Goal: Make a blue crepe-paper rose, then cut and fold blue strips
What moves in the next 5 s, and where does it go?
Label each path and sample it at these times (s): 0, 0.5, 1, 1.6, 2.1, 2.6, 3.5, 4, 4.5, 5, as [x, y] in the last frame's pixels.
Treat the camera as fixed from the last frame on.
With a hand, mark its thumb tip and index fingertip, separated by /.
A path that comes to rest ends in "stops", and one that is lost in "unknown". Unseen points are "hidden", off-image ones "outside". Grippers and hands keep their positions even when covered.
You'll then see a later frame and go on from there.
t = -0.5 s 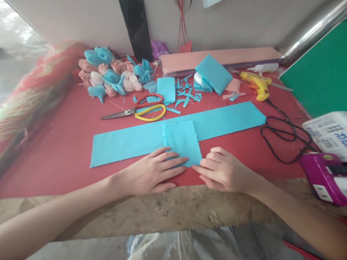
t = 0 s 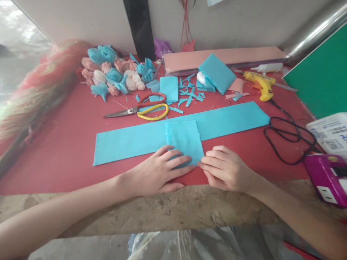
folded blue crepe-paper sheet: [184, 142] [184, 142] [184, 142] [183, 141] [190, 140] [187, 124] [186, 111] [171, 124] [170, 127] [169, 126]
left hand: [183, 185]/[194, 168] [170, 184]/[177, 173] [173, 173]/[179, 159] [168, 152]/[179, 151] [163, 151]/[176, 147] [154, 137]/[192, 116] [159, 102]/[173, 97] [150, 103]/[176, 96] [154, 100]/[182, 96] [166, 109]/[183, 104]
right hand: [205, 168]/[200, 169] [206, 168]/[199, 170] [200, 166]/[189, 161] [199, 157]/[191, 160] [208, 130]/[192, 151] [197, 116]/[191, 118] [199, 114]/[199, 74] [185, 137]/[158, 115] [170, 151]/[155, 119] [158, 165]/[156, 117]

